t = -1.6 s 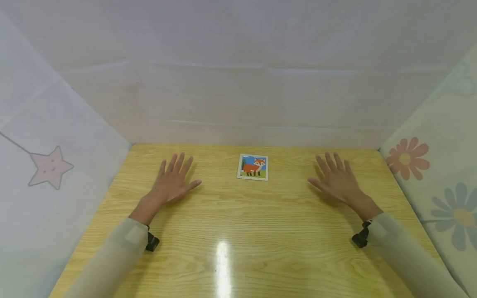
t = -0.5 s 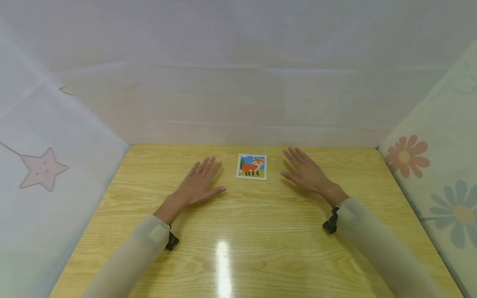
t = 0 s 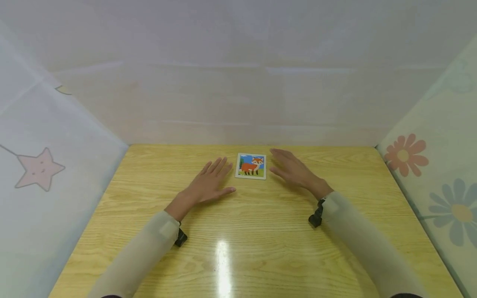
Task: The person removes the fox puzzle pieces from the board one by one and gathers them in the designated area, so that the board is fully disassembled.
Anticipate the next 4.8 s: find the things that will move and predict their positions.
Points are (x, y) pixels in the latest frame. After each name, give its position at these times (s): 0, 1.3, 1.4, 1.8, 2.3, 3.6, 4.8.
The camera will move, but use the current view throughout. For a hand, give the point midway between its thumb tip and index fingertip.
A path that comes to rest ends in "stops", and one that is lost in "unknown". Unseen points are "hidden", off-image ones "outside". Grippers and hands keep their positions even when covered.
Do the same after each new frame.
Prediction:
left hand: (227, 176) (239, 179) (239, 180) (242, 182) unknown
right hand: (265, 159) (246, 157) (246, 156) (243, 156) (238, 157) stops

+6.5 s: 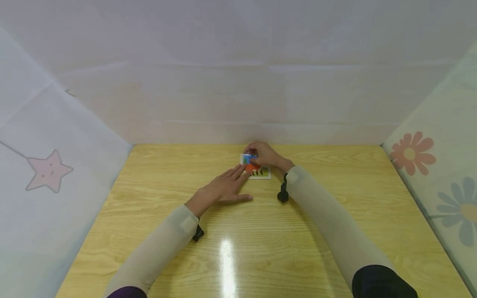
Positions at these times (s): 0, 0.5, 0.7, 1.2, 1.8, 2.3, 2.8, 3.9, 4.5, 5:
blue sky and treetop puzzle piece: (247, 158) (247, 158) (247, 158) (247, 157) (249, 157) (256, 156) (271, 155) (288, 160) stops
right hand: (241, 157) (240, 157) (241, 156) (242, 155) (244, 154) (250, 153) (264, 153) (282, 158) stops

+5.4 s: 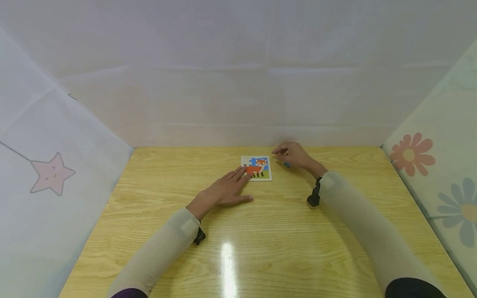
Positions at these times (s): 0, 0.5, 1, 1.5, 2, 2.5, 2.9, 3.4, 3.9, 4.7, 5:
right hand: (269, 155) (256, 157) (249, 158) (248, 161) (247, 162) (248, 161) stops

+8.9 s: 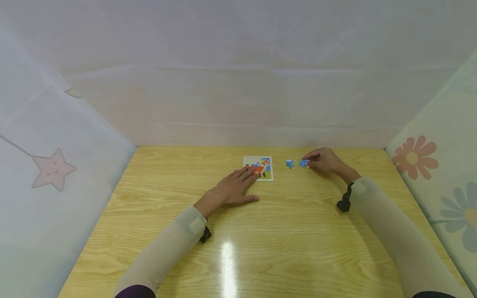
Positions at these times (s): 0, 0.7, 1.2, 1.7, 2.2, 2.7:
right hand: (299, 162) (300, 162) (297, 160) (282, 158) (270, 158) (263, 159)

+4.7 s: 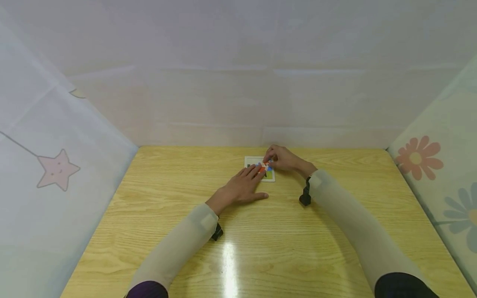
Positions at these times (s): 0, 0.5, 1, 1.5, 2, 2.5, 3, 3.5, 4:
fox face puzzle piece: (268, 162) (267, 162) (267, 162) (268, 160) (267, 160) (269, 157) (277, 156) (290, 156) (304, 159)
right hand: (260, 164) (260, 164) (260, 162) (259, 160) (259, 159) (261, 156) (270, 155) (283, 155) (297, 158)

